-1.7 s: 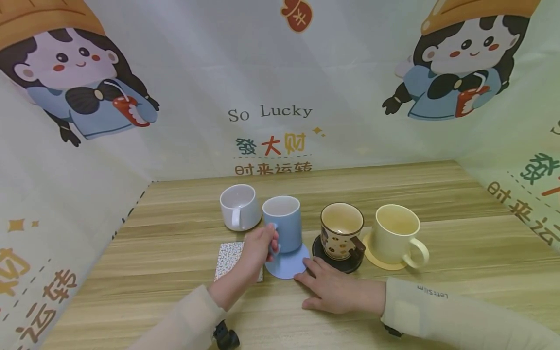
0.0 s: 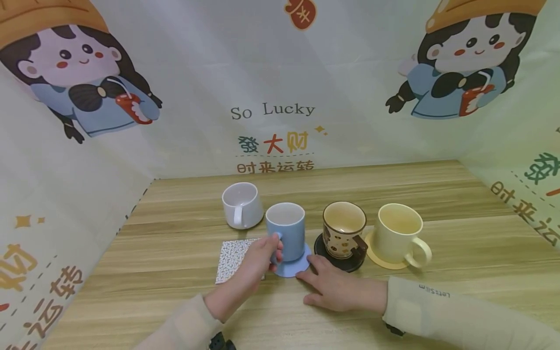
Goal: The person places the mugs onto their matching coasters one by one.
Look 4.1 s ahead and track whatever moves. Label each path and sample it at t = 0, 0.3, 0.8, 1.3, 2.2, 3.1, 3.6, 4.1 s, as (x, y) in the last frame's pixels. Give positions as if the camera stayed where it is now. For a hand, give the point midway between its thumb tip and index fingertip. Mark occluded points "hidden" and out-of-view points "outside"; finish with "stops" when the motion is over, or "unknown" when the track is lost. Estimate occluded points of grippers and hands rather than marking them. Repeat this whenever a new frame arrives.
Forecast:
left hand: (275, 237) (278, 243) (283, 247) (285, 249) (285, 252) (280, 251) (235, 228) (228, 213)
right hand: (292, 278) (292, 278) (293, 278) (292, 277) (292, 277) (293, 278) (288, 299) (249, 309)

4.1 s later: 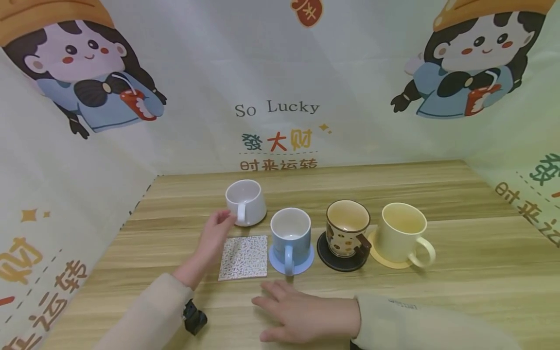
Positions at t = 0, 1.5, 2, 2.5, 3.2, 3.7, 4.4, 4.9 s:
white mug: (246, 203) (246, 203) (246, 203) (244, 201) (242, 206) (241, 212) (241, 223) (241, 230)
left hand: (231, 210) (244, 210) (244, 207) (240, 203) (234, 205) (232, 212) (231, 223) (230, 232)
right hand: (252, 306) (243, 288) (245, 287) unknown

